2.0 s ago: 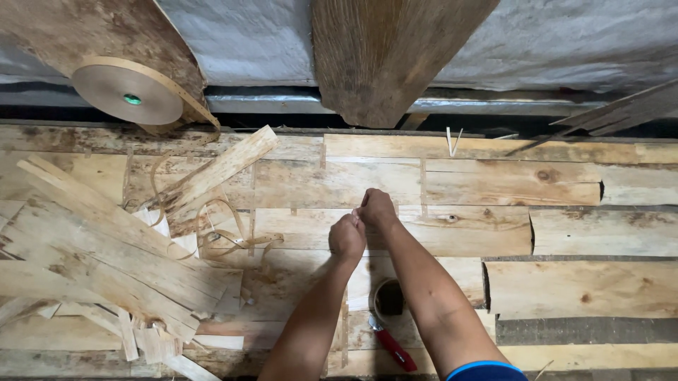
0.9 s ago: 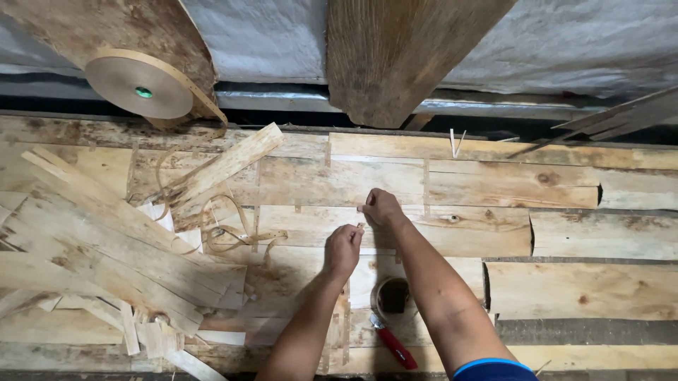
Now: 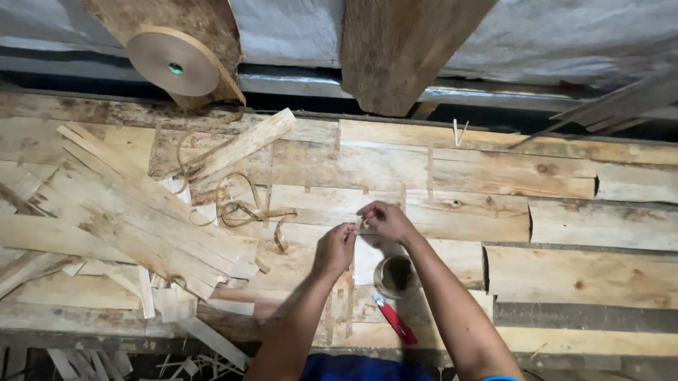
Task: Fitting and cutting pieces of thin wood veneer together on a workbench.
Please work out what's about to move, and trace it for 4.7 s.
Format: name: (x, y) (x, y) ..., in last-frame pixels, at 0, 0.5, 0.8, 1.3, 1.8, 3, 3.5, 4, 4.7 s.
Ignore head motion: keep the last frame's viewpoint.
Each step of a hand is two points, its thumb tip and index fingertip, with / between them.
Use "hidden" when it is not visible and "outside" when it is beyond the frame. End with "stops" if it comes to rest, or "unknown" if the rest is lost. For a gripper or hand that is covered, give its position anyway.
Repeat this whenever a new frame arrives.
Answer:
short piece of brown paper tape: (359, 225) (375, 261) (399, 269) (399, 267) hidden (312, 227) stops
left hand: (357, 231)/(355, 229) (374, 263)/(365, 255) (386, 267)/(388, 266) (393, 267)/(387, 260) (391, 266)/(390, 260) (309, 232)/(308, 235) (307, 230)/(310, 236) (311, 228)/(314, 240) (313, 230)/(315, 240)
right hand: (370, 214)/(364, 211) (386, 258)/(388, 257) (417, 262)/(424, 247) (399, 268)/(412, 255) (399, 268)/(415, 259) (331, 225)/(327, 223) (323, 218)/(328, 218) (313, 221)/(329, 222) (314, 220)/(328, 221)

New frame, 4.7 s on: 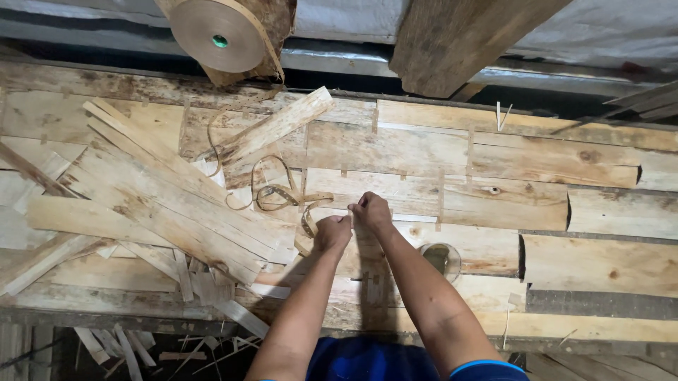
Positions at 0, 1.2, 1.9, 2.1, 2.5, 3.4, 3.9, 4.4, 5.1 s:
short piece of brown paper tape: (350, 213) hidden (335, 239) (338, 242) (356, 261) hidden hidden hidden hidden
long narrow white veneer strip: (244, 315) (244, 315) (244, 315) (244, 315) (244, 315) (244, 315) (244, 315) (244, 315) (271, 333)
short tapered veneer offcut: (269, 291) (269, 291) (269, 291) (269, 291) (269, 291) (269, 291) (269, 291) (225, 293) (224, 295)
left hand: (349, 217)/(351, 227) (366, 231)/(364, 232) (337, 243)/(337, 241) (339, 246)/(339, 244) (353, 262)/(355, 258) (406, 296)/(406, 290) (340, 292)/(332, 275) (291, 292)/(269, 274) (242, 297)/(233, 280)
right hand: (348, 206)/(362, 207) (347, 214)/(361, 207) (357, 204)/(363, 204) (359, 226)/(353, 223) (362, 266)/(363, 266) (431, 254)/(438, 252) (438, 249)/(444, 247) (387, 273)/(393, 271) (327, 302)/(333, 301)

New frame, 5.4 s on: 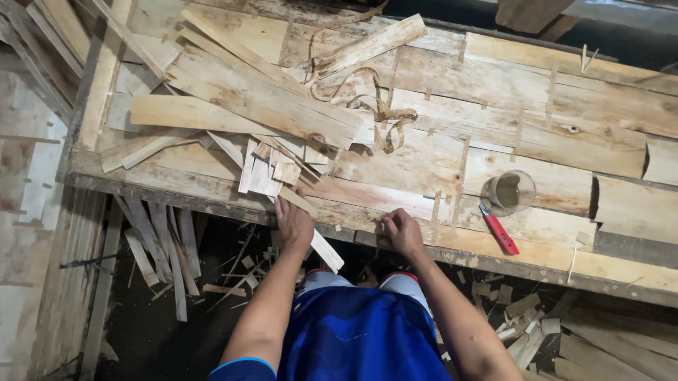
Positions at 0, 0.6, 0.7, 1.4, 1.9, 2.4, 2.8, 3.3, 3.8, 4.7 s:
long narrow white veneer strip: (323, 248) (289, 228) stops
left hand: (304, 206)/(299, 187) (330, 218)/(330, 202) (329, 217)/(331, 204) (328, 218)/(338, 211) (330, 220)/(336, 213) (330, 221)/(338, 214) (330, 218)/(336, 213) stops
right hand: (386, 218)/(391, 218) (346, 210)/(350, 207) (343, 210)/(347, 207) (343, 205)/(343, 203) (342, 208)/(342, 207) (340, 203)/(348, 202) (339, 208)/(350, 201) (343, 213)/(351, 201) (340, 208)/(352, 201) (344, 224)/(346, 199)

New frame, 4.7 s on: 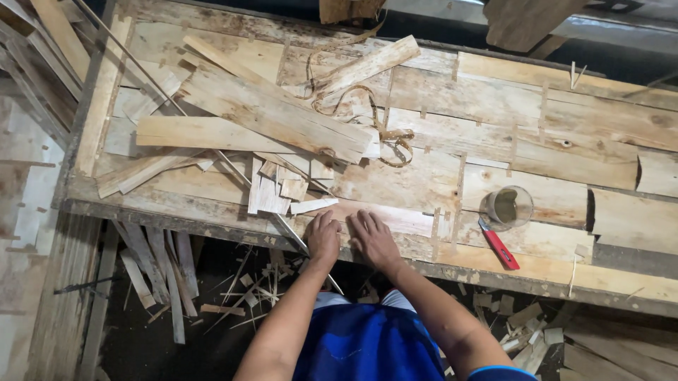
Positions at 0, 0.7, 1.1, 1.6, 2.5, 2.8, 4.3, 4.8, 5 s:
clear plastic cup with sponge: (506, 207) (506, 207) (506, 207) (506, 207) (498, 213) (487, 214) (518, 208) stops
long curly strip of brown paper tape: (373, 110) (373, 110) (373, 110) (381, 133) (401, 149) (405, 150) (457, 185) (440, 186) (439, 185)
wide knotted veneer sheet: (638, 222) (638, 222) (638, 222) (638, 222) (638, 222) (638, 222) outside outside outside
left hand: (339, 236)/(339, 230) (342, 234)/(343, 226) (363, 218)/(360, 215) (388, 183)/(384, 183) (438, 210)/(438, 214) (449, 210)/(447, 213) (561, 237)/(556, 236) (560, 235)/(551, 234) (559, 235)/(550, 235)
right hand: (352, 240)/(353, 215) (358, 236)/(359, 214) (393, 183)/(397, 170) (397, 175)/(406, 141) (500, 212)/(507, 198) (514, 216)/(526, 204) (581, 255)/(587, 211) stops

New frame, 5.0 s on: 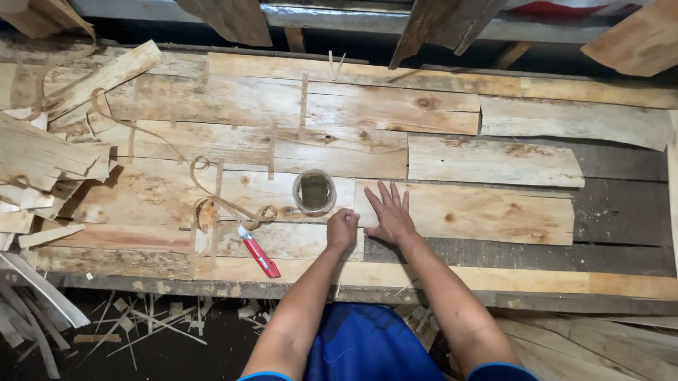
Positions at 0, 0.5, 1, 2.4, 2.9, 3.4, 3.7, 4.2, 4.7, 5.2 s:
clear plastic cup with sponge: (315, 192) (314, 188) (317, 220) (310, 225) (310, 225) (310, 225) (310, 225) (310, 225) (310, 225) (285, 207)
left hand: (358, 214)/(354, 214) (325, 220)/(325, 221) (269, 205)/(269, 203) (275, 172)/(285, 156) (272, 177)/(288, 160) (290, 193)/(295, 173) (287, 204)/(293, 184) (281, 204)/(291, 189) (280, 207)/(286, 191) (249, 210)/(251, 202)
right hand: (367, 234)/(367, 188) (335, 190)/(340, 171) (330, 204)/(328, 194) (315, 168)/(319, 140) (318, 167)/(320, 141) (317, 168)/(318, 142) (318, 166)/(319, 141) (321, 176)/(317, 170) (322, 187)/(322, 182) (302, 194)/(302, 191)

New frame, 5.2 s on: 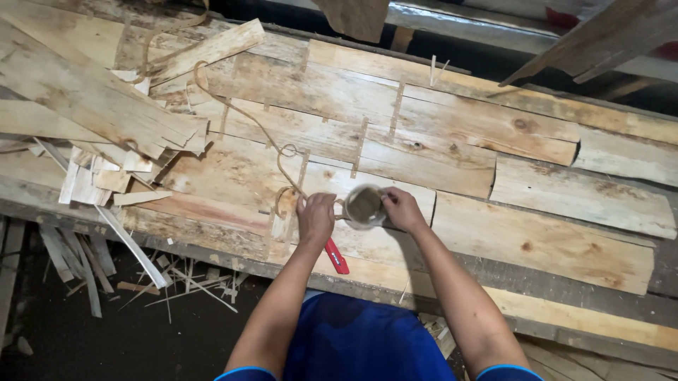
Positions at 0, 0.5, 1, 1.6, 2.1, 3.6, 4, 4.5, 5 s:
clear plastic cup with sponge: (364, 206) (325, 164) stops
red utility knife: (334, 252) (334, 252) (352, 233) (378, 208) (383, 213) (409, 190) (410, 191) (403, 194) (405, 194)
left hand: (333, 205)/(335, 196) (312, 206)/(316, 198) (321, 208)/(323, 198) (357, 213)/(354, 199) (370, 206)/(383, 175) (383, 199)/(380, 170) stops
right hand: (383, 197)/(382, 193) (350, 197)/(351, 199) (358, 245)/(359, 234) (383, 217)/(380, 203) (389, 223)/(387, 208) (412, 199)/(414, 184) (415, 198)/(414, 185) (407, 206)/(409, 189) (408, 205)/(410, 188)

